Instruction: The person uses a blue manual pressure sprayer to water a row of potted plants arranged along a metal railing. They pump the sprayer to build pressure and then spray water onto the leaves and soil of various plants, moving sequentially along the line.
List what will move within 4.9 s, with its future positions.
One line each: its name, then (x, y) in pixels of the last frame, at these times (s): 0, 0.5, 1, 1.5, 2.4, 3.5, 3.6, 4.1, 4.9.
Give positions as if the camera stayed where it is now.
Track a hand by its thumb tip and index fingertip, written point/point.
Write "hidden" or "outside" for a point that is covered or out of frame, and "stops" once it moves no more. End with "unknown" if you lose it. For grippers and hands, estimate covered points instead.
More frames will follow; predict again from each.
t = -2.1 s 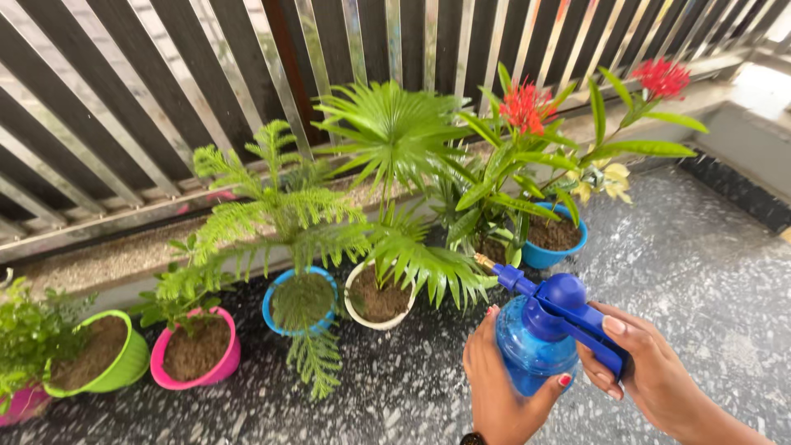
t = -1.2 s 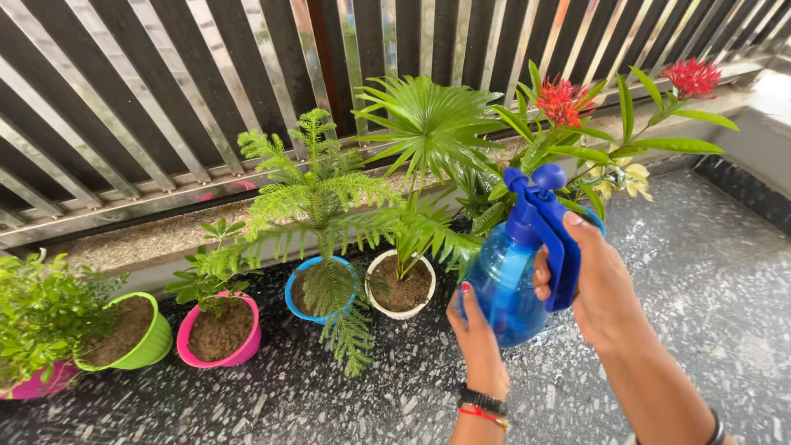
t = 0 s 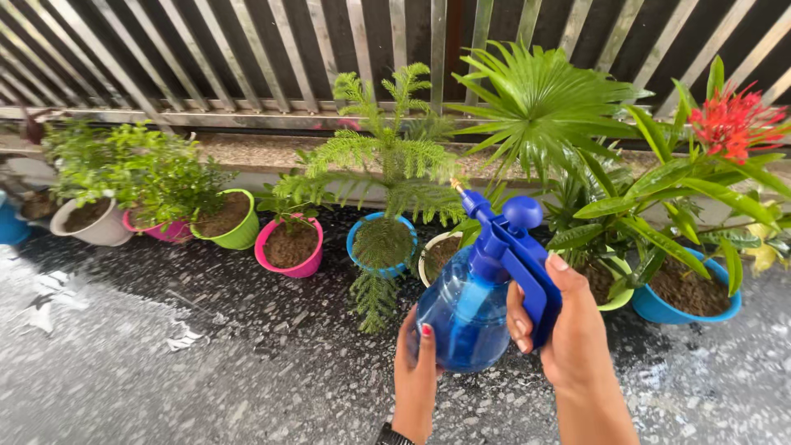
blue pressure sprayer bottle: (480, 282) (463, 268) (446, 267) (447, 272) (275, 260) (231, 226) (245, 220) (228, 230) (294, 289)
left hand: (426, 327)/(420, 306) (422, 317)/(418, 283) (410, 328)/(389, 291) (385, 334)/(372, 288) (274, 291)/(299, 295) (225, 279)/(214, 255) (229, 274)/(224, 248) (217, 291)/(225, 264) (291, 289)/(310, 305)
right hand: (562, 258)/(527, 290) (533, 260)/(493, 289) (530, 250)/(486, 290) (534, 274)/(504, 309) (219, 255)/(223, 267) (258, 203)/(252, 221) (268, 193)/(264, 218) (220, 212)/(222, 236) (275, 264)/(262, 282)

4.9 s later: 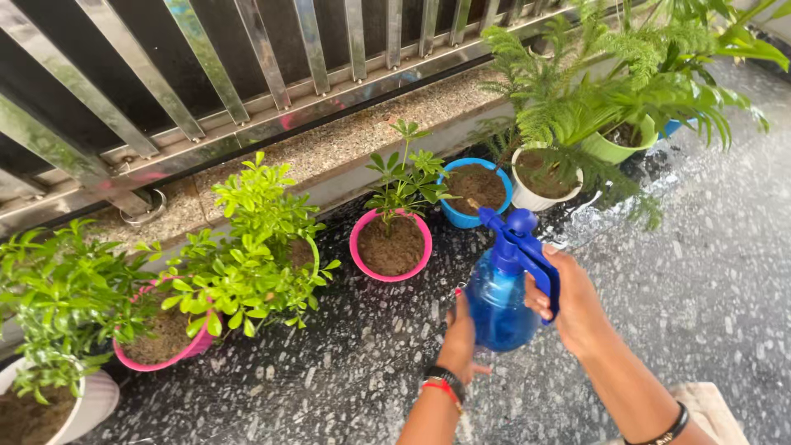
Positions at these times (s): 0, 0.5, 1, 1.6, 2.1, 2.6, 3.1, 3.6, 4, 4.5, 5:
blue pressure sprayer bottle: (504, 282) (468, 268) (476, 272) (449, 256) (412, 259) (401, 262) (402, 271) (405, 272) (420, 251) (434, 263) (457, 270)
left hand: (458, 297)/(453, 307) (441, 290)/(409, 299) (432, 297)/(430, 315) (379, 293)/(414, 274) (383, 296)/(393, 285) (370, 302)/(381, 290) (379, 302)/(388, 286) (381, 299)/(391, 278) (373, 278)/(397, 265) (378, 267)/(410, 249) (378, 269)/(390, 258)
right hand: (548, 248)/(533, 279) (515, 229)/(503, 259) (514, 228)/(505, 258) (503, 224)/(492, 261) (453, 212)/(455, 257) (446, 217)/(438, 260) (430, 234)/(433, 271) (431, 234)/(434, 271) (461, 215)/(445, 246) (472, 243)/(466, 189) (607, 222)/(639, 179)

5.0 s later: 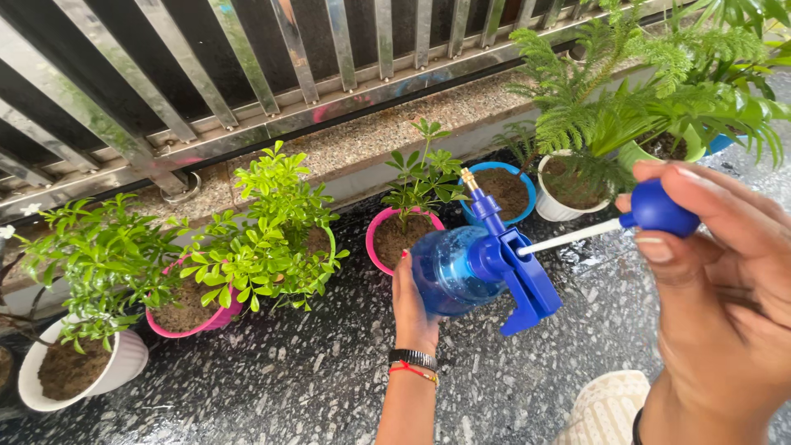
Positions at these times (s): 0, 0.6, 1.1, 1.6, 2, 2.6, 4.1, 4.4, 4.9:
blue pressure sprayer bottle: (473, 263) (450, 263) (466, 257) (438, 257) (470, 256) (459, 263) (477, 271) (447, 286) (331, 352)
left hand: (401, 255)/(415, 247) (380, 262)/(388, 249) (382, 249)/(388, 236) (374, 259)/(387, 248) (394, 252)/(413, 239) (392, 265)/(408, 255) (399, 278)/(408, 273) (347, 311)/(343, 303) (244, 406)/(253, 395)
right hand: (618, 227)/(655, 186) (520, 262)/(520, 223) (653, 284)/(708, 233) (486, 246)/(496, 209) (589, 235)/(628, 193) (528, 234)/(546, 195) (544, 235)/(544, 202) (573, 293)/(529, 202) (434, 301)/(374, 339)

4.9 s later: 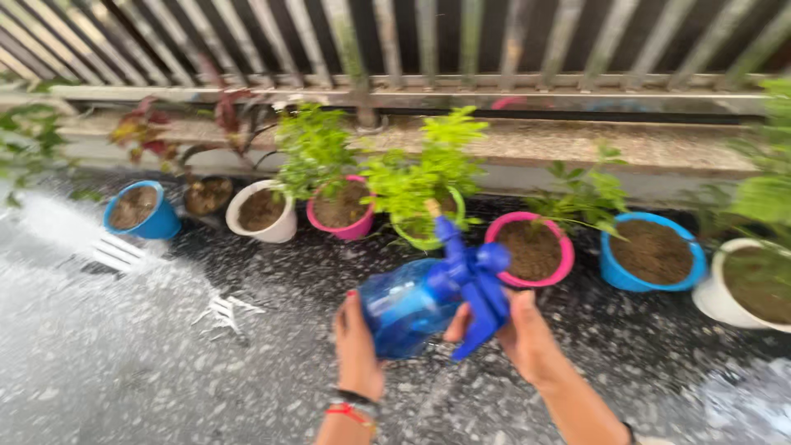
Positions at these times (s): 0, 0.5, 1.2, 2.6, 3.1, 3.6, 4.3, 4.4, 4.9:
blue pressure sprayer bottle: (426, 297) (378, 260) (336, 241) (326, 245) (324, 245) (324, 249) (315, 249) (306, 252) (266, 249)
left hand: (350, 298)/(355, 299) (344, 255)/(374, 260) (328, 241)/(358, 243) (307, 249)/(324, 253) (305, 251)/(324, 258) (304, 255)/(327, 262) (290, 267)/(293, 274) (281, 272)/(279, 274) (239, 270)/(261, 281)
right hand: (536, 299)/(465, 306) (409, 255)/(382, 286) (301, 249)/(303, 273) (327, 227)/(315, 254) (321, 224)/(310, 252) (324, 227)/(313, 255) (324, 224)/(308, 253) (318, 220)/(302, 248) (268, 227)/(254, 251)

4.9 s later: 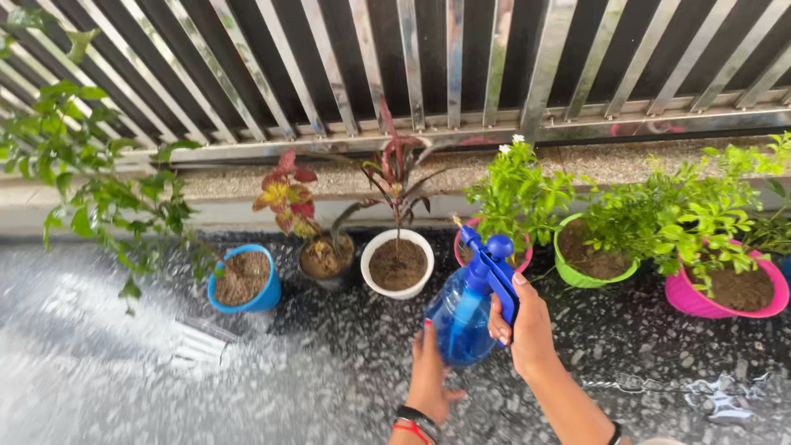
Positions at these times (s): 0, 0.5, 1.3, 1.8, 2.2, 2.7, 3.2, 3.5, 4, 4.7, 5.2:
blue pressure sprayer bottle: (471, 300) (407, 297) (393, 281) (367, 285) (374, 279) (377, 281) (373, 285) (357, 287) (330, 293) (278, 252) outside
left hand: (427, 331)/(424, 336) (381, 312)/(389, 323) (368, 292)/(403, 307) (337, 291)/(325, 309) (348, 293)/(340, 300) (352, 294)/(348, 306) (350, 296)/(349, 312) (324, 308)/(339, 318) (308, 323)/(329, 327) (247, 296)/(282, 282) (38, 300)/(92, 263)
right hand: (518, 275)/(497, 308) (423, 270)/(405, 302) (388, 255)/(371, 286) (410, 263)/(382, 287) (407, 261)/(381, 284) (404, 259)/(381, 286) (393, 257)/(374, 284) (371, 265)/(355, 295) (327, 276)/(322, 306) (288, 228)/(273, 270) outside

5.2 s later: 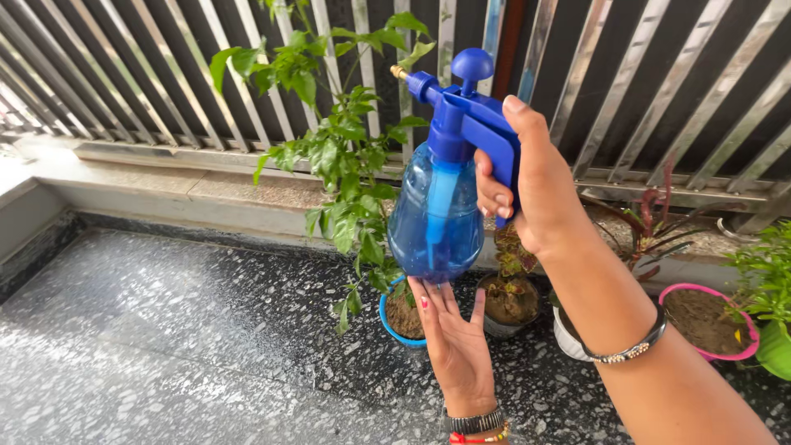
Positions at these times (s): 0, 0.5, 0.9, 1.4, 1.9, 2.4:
blue pressure sprayer bottle: (442, 185) (412, 198) (433, 222) (445, 249) (454, 265) (444, 255)
left hand: (422, 300)/(410, 271) (402, 306)/(396, 279) (412, 313)/(420, 295) (430, 319)/(442, 306) (445, 328)/(461, 319) (435, 318)/(444, 308)
right hand: (517, 102)/(491, 173) (462, 114)/(449, 180) (468, 140)/(463, 201) (468, 177)/(468, 230) (461, 196)/(467, 245) (467, 192)/(467, 245)

